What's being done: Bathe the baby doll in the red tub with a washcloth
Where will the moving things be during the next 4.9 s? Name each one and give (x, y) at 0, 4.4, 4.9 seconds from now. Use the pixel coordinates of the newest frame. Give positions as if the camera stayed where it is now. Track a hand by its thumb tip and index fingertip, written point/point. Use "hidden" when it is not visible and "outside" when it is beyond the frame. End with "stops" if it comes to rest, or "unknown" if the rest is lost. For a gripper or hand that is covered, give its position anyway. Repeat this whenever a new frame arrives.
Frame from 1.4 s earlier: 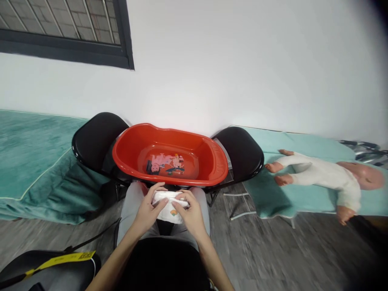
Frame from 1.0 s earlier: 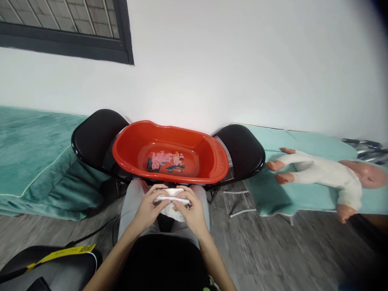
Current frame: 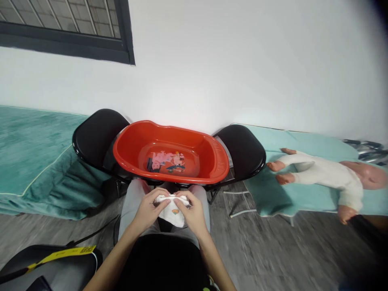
white washcloth: (172, 209) (355, 186) (353, 188)
left hand: (169, 199)/(169, 198) (298, 189)/(295, 182) (297, 193)/(287, 179)
right hand: (175, 199)/(175, 198) (371, 184)/(366, 185) (369, 185)/(358, 184)

